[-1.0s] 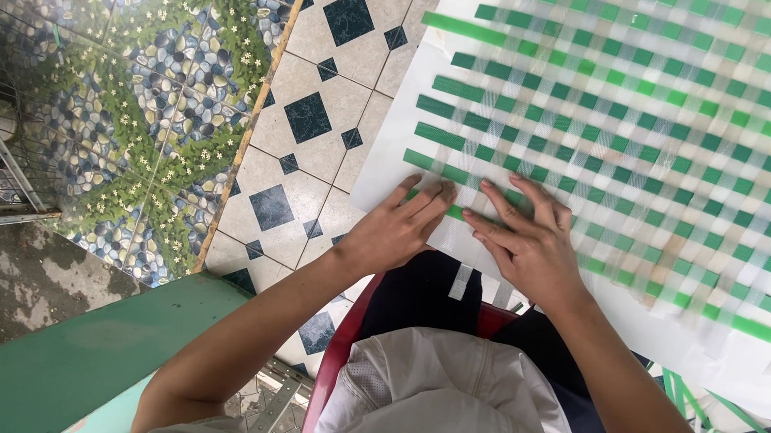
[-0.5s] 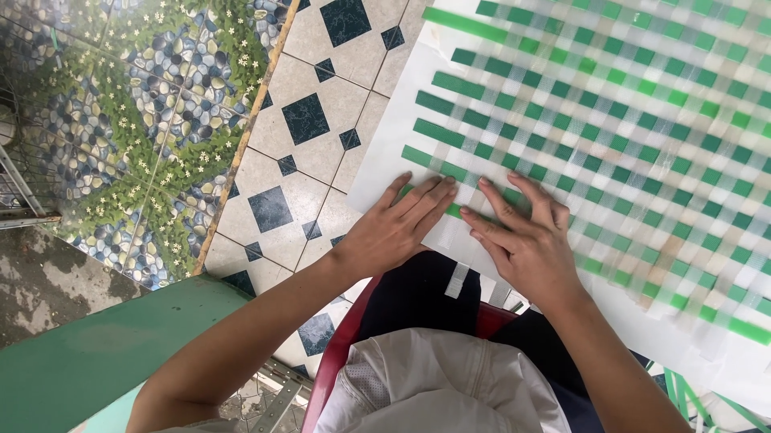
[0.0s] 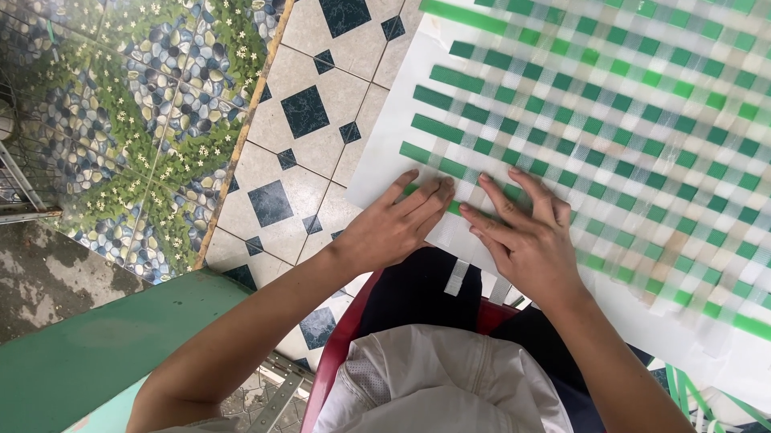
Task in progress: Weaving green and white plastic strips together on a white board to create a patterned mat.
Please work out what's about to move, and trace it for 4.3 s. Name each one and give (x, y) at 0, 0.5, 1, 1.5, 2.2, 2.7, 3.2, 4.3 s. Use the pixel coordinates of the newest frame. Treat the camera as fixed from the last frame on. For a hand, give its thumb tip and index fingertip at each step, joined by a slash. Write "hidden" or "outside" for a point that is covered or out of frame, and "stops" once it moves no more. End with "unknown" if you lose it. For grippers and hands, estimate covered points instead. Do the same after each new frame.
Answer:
left hand: (432, 244)/(447, 198) (443, 251)/(446, 194) (434, 215)/(447, 190) (442, 208)/(437, 173) (427, 198)/(433, 180) (415, 211)/(430, 189) (416, 197)/(431, 187) (424, 213)/(429, 190)

